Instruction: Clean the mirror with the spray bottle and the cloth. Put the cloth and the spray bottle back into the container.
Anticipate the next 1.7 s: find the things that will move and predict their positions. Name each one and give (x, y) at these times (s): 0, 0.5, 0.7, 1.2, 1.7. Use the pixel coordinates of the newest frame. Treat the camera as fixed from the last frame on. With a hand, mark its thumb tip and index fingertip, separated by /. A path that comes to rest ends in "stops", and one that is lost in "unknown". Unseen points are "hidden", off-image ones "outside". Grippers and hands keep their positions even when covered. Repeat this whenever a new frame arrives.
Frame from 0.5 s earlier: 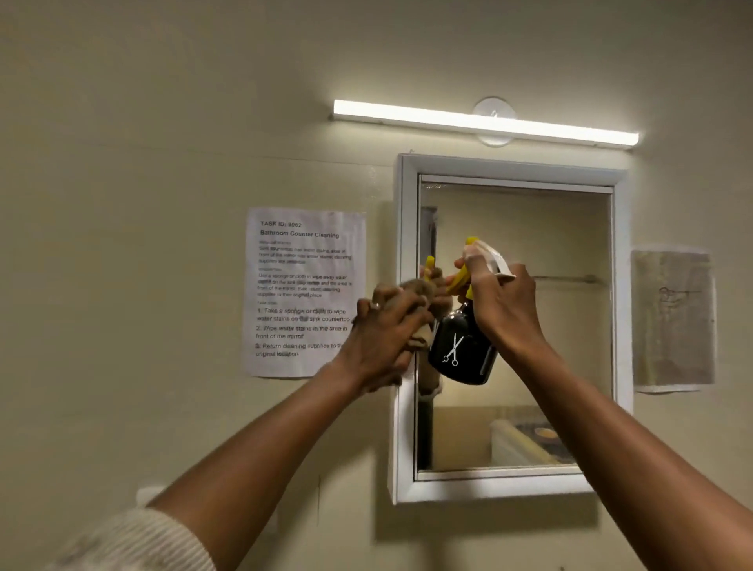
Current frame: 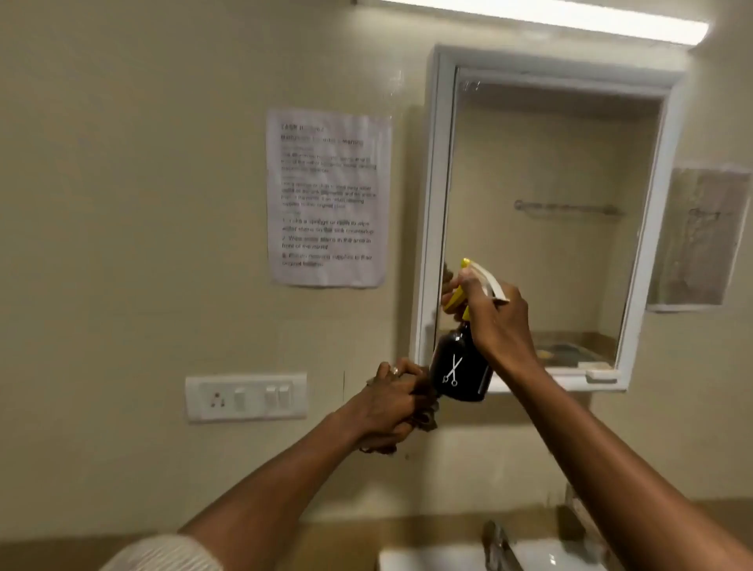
black spray bottle with white and yellow nozzle: (464, 346) (331, 559) outside outside outside
crumpled brown cloth: (414, 412) outside outside outside outside
left hand: (414, 414)/(430, 408) outside outside outside outside
right hand: (468, 270)/(449, 290) (315, 485)/(312, 506) (256, 560)/outside outside outside

